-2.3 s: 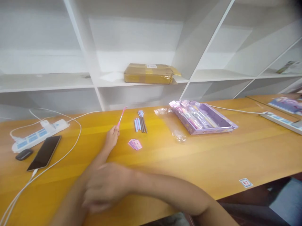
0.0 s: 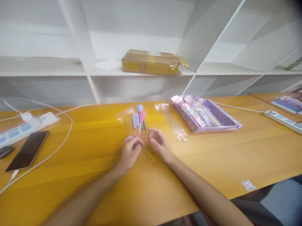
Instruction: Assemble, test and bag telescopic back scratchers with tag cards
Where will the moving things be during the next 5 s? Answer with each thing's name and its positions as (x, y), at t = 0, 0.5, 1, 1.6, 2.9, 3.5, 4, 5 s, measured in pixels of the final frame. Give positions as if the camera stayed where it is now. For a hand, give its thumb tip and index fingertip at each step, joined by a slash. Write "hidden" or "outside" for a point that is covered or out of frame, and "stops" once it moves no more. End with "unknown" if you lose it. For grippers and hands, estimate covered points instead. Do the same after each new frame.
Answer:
pink telescopic back scratcher: (139, 131) (161, 130) (149, 139) (143, 143) (134, 132) (130, 128) stops
clear plastic bag: (134, 130) (140, 129) (104, 112) (104, 113) (105, 107) (117, 116) (119, 119) (126, 127)
left hand: (143, 144)/(143, 147) (147, 143)/(147, 144) (123, 121)/(121, 121) (122, 120)/(120, 123) (128, 124)/(125, 123) (136, 130)/(134, 129) (137, 132)/(134, 132) (140, 136)/(137, 134)
right hand: (149, 140)/(148, 130) (162, 127)/(159, 134) (152, 143)/(148, 151) (146, 144)/(144, 153) (145, 141)/(139, 137) (145, 142)/(141, 136) (146, 143)/(145, 142) (147, 151)/(144, 152)

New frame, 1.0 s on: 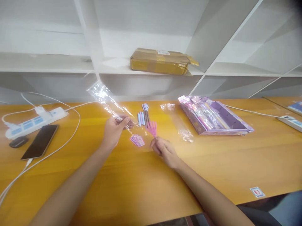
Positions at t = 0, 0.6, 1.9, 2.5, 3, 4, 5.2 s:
pink telescopic back scratcher: (155, 137) (148, 140) (140, 129) (136, 125) (134, 123) (134, 125) (145, 126)
clear plastic bag: (112, 108) (112, 110) (113, 103) (124, 113) (126, 116) (132, 124) (144, 126)
left hand: (130, 118)/(128, 118) (130, 117)/(127, 119) (135, 120)/(132, 120) (142, 128)/(140, 127) (143, 129)/(140, 129) (146, 134)/(143, 131) (153, 146)/(151, 141)
right hand: (158, 141)/(153, 149) (152, 142)/(149, 151) (151, 139)/(145, 135) (151, 140)/(146, 134) (152, 141)/(150, 140) (152, 148)/(149, 149) (153, 145)/(150, 152)

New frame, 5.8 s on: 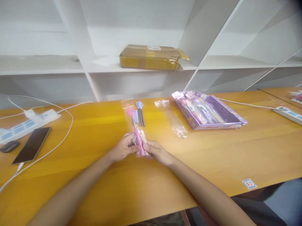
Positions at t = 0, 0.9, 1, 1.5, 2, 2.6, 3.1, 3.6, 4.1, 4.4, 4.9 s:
pink telescopic back scratcher: (137, 132) (122, 169) (127, 175) (131, 179) (129, 183) (130, 189) (125, 195) stops
clear plastic bag: (136, 129) (121, 168) (128, 172) (132, 179) (131, 182) (131, 185) (127, 192) (125, 193) stops
pink tag card: (132, 139) (132, 139) (132, 139) (132, 138) (131, 138) (139, 133) (125, 158) (129, 146) (126, 149) (125, 149) (122, 153)
left hand: (141, 147)/(142, 143) (115, 135)/(113, 133) (116, 137)/(115, 134) (125, 148)/(126, 142) (122, 143)/(123, 143) (121, 143)/(122, 140) (122, 144)/(125, 145) (124, 145)/(127, 145) (124, 145)/(126, 145) stops
right hand: (144, 145)/(141, 156) (130, 173)/(135, 172) (134, 154)/(136, 153) (135, 144)/(136, 136) (135, 142)/(136, 136) (139, 136)/(140, 129) (130, 157)/(130, 160) (134, 146)/(131, 147) (131, 148)/(132, 147) (131, 148)/(131, 147) (131, 151)/(128, 150)

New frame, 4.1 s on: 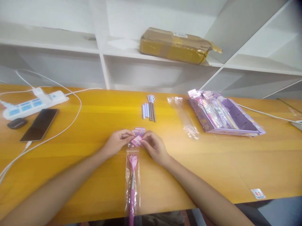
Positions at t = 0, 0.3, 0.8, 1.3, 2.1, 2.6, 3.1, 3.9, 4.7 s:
pink tag card: (137, 141) (136, 141) (134, 145) (135, 146) (136, 145) (135, 146) (139, 146) (140, 147) (139, 145)
left hand: (135, 137)/(135, 137) (134, 137)/(135, 136) (135, 137)/(136, 135) (135, 138)/(135, 135) (133, 135)/(133, 134) (132, 134)/(131, 134) (129, 133)/(135, 140) (138, 144)/(136, 147) (139, 146)/(137, 148)
right hand: (142, 141)/(143, 140) (142, 141)/(142, 140) (142, 144)/(139, 143) (143, 147)/(136, 144) (145, 149)/(136, 144) (140, 149)/(140, 141) (139, 149)/(144, 154) (138, 151)/(144, 156) (138, 148)/(144, 152)

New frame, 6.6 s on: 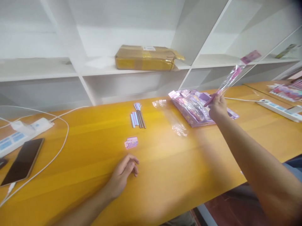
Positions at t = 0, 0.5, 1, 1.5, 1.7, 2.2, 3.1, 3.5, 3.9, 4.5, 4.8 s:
pink telescopic back scratcher: (225, 85) (191, 107) (189, 108) hidden hidden hidden hidden hidden hidden hidden hidden
clear plastic bag: (229, 80) (189, 104) (188, 106) hidden hidden hidden hidden hidden hidden hidden hidden
pink tag card: (251, 57) (176, 90) (177, 92) stops
light blue handle sleeve: (133, 121) (133, 121) (133, 121) (133, 121) (133, 121) (133, 121) (128, 119) (122, 120) (125, 153) (121, 147) (121, 148)
metal rod with blue claw: (142, 116) (142, 116) (142, 116) (142, 116) (142, 116) (143, 117) (147, 118) (152, 114) (149, 140) (146, 132) (145, 134)
left hand: (133, 162)/(138, 164) (132, 159)/(136, 164) (133, 161)/(137, 162) (109, 143)/(113, 143) (116, 148)/(123, 146) (121, 144)/(128, 138) (129, 123)/(128, 115) (120, 121)/(122, 123) (124, 153)/(127, 151) (119, 149)/(123, 146) (119, 149)/(124, 147)
right hand: (218, 93)/(209, 99) (196, 112)/(201, 114) (205, 114)/(209, 109) (171, 126)/(168, 124) (166, 128)/(162, 128) (142, 117)/(144, 120) (144, 120)/(146, 122) (148, 114)/(153, 119) (142, 136)/(144, 142) (146, 130)/(141, 135) (145, 132)/(140, 138)

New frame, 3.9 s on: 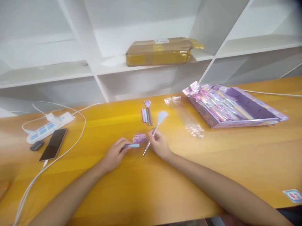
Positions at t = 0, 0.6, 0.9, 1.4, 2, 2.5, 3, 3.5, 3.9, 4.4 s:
light blue handle sleeve: (131, 146) (127, 140) (127, 141) (127, 143) (124, 140) (124, 144) (123, 145) (128, 156) (130, 157) (123, 143)
metal rod with blue claw: (154, 135) (150, 126) (149, 128) (150, 132) (145, 128) (145, 135) (143, 138) (143, 149) (141, 151) (135, 137)
left hand: (129, 145)/(133, 144) (125, 142)/(130, 140) (126, 142)/(131, 140) (127, 144)/(131, 142) (124, 141)/(128, 140) (126, 144)/(127, 142) (127, 147)/(127, 144) (129, 156)/(130, 153) (131, 157)/(132, 155) (127, 143)/(127, 141)
right hand: (147, 131)/(151, 138) (153, 125)/(148, 130) (152, 127)/(147, 134) (151, 133)/(144, 138) (161, 121)/(160, 122) (159, 124)/(157, 127) (157, 129)/(156, 136) (157, 140)/(155, 147) (155, 143)/(152, 150) (146, 134)/(146, 134)

